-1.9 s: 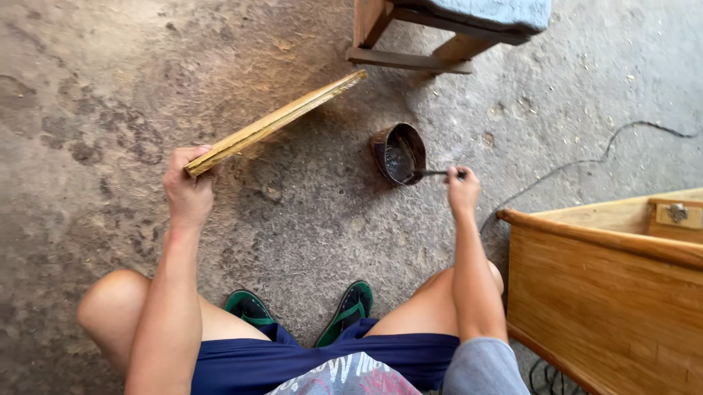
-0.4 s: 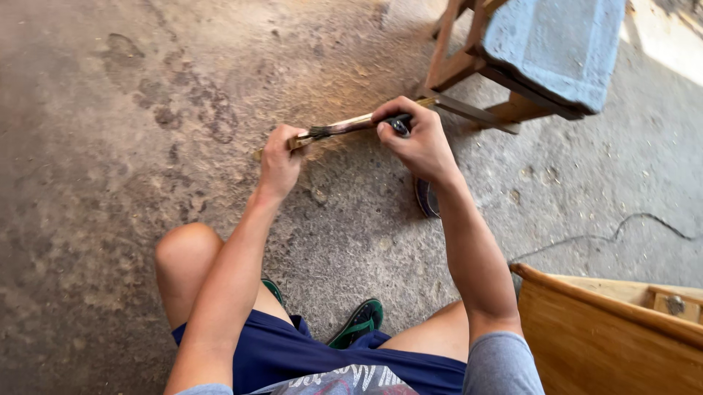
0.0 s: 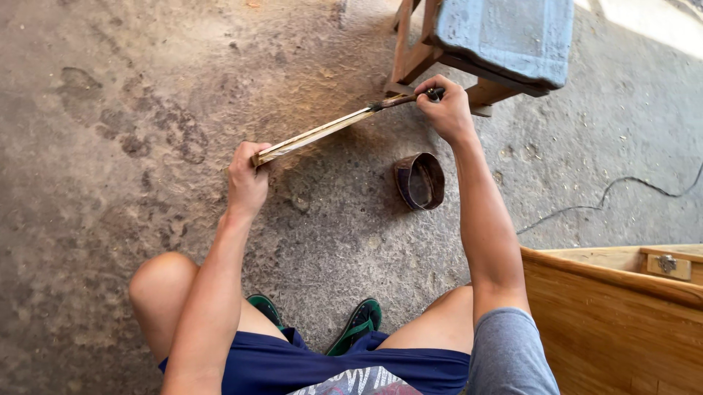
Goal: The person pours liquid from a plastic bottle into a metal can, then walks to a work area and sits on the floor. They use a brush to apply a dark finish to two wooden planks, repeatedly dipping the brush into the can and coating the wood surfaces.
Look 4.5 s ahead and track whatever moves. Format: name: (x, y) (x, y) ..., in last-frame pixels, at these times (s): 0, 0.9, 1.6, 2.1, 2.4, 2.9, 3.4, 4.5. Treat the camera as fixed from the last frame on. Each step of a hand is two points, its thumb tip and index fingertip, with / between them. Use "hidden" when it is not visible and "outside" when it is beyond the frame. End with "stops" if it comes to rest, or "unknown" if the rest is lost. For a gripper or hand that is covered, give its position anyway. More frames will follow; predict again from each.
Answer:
varnished wooden plank: (321, 133) (318, 129) (381, 64) (382, 86) (376, 87) (371, 94) stops
paintbrush: (403, 99) (417, 108) (465, 204) (455, 216) (447, 204) (448, 204) (481, 256) (481, 256)
dark metal can: (420, 182) (420, 182) (420, 182) (420, 182) (420, 182) (420, 182) (420, 182) (443, 212)
small lighter: (435, 94) (448, 125) hidden hidden hidden hidden (390, 197) (476, 267)
left hand: (274, 154)/(266, 149) (267, 162)/(260, 157) (342, 132)/(331, 126) (351, 140)/(339, 131) (345, 144)/(331, 132) (309, 164)/(282, 144) (267, 144)/(244, 131) (428, 215)/(422, 211)
right hand: (420, 96)/(419, 94) (432, 116)/(431, 111) (491, 218)/(490, 214) (479, 225)/(480, 223) (467, 210)/(467, 209) (470, 214)/(472, 209) (396, 186)/(380, 189) (484, 265)/(468, 256)

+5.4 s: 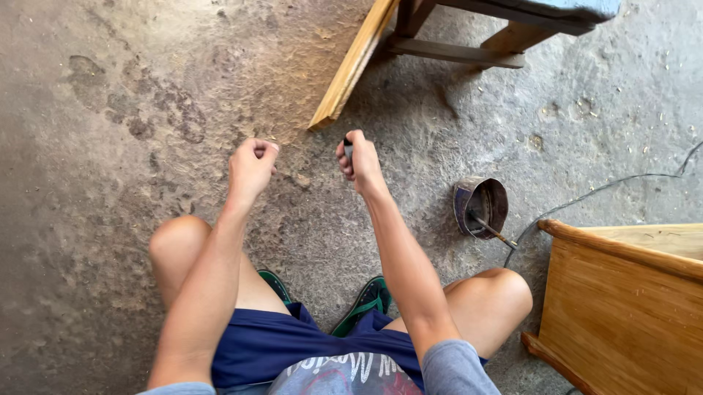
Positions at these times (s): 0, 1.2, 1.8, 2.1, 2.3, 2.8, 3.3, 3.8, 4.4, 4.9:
pale wooden plank: hidden hidden hidden outside outside outside (249, 178) (318, 223) (358, 204) (343, 206)
left hand: (274, 146)/(270, 149) (190, 113)/(183, 121) (169, 105)/(196, 128) outside unknown
right hand: (352, 134)/(343, 153) (456, 194)/(454, 210) (449, 199)/(450, 212) (458, 212)/(459, 216) (466, 224)/(461, 225) (480, 228)/(466, 229) (479, 183)/(461, 187) (440, 177)/(424, 181) (483, 298)/(473, 296) outside/(533, 393)

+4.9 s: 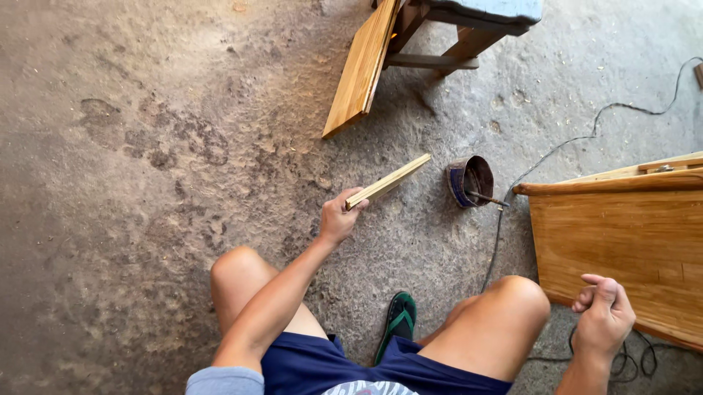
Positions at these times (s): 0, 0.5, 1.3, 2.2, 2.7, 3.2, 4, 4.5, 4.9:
pale wooden plank: (388, 182) (402, 166) (381, 185) (392, 171) (402, 167) (397, 164) (394, 168) (397, 169) (391, 175)
paintbrush: (487, 199) (487, 199) (489, 185) (522, 197) (425, 188) (403, 186) (441, 159) (490, 150) (489, 186)
small lighter: hidden hidden hidden hidden (464, 188) (443, 184) (470, 163) (517, 159) (526, 184)
left hand: (367, 199)/(361, 186) (377, 196)/(371, 184) (349, 224)/(344, 212) (355, 209)/(349, 198) (360, 201)/(359, 193) (350, 200)/(355, 195) (353, 203)/(352, 194) (353, 204)/(351, 194) (355, 210)/(352, 200)
right hand: (608, 276)/(584, 278) (534, 247)/(528, 248) (493, 185)/(496, 183) (541, 201)/(539, 200) (450, 182)/(447, 177) (426, 181)/(425, 175) (454, 159)/(454, 155) (501, 154)/(500, 151) (493, 182)/(496, 179)

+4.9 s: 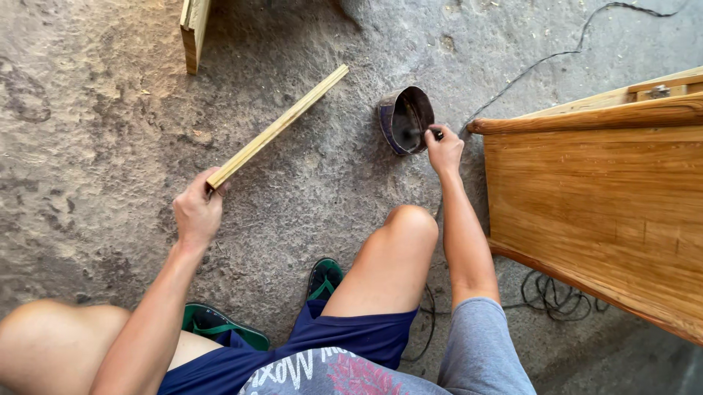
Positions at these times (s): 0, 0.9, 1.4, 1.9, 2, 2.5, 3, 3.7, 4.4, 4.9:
pale wooden plank: (279, 127) (287, 142) stops
paintbrush: (424, 133) (463, 161) (320, 186) (297, 189) (304, 179) (374, 120) (422, 111) (449, 144) (403, 137) (380, 115)
small lighter: (457, 131) (481, 197) (371, 185) (348, 186) (353, 178) (410, 122) (449, 122) (474, 140) (445, 127) (418, 115)
left hand: (226, 180)/(220, 166) (234, 187)/(240, 172) (232, 185)/(239, 170) (228, 184)/(236, 170) stops
right hand: (429, 128)/(434, 124) (487, 170)/(482, 167) (351, 178)/(347, 173) (326, 180)/(325, 173) (330, 173)/(330, 167) (394, 113)/(395, 113) (434, 114)/(434, 111) (471, 140)/(471, 140) (430, 135)/(429, 133) (399, 109)/(401, 108)

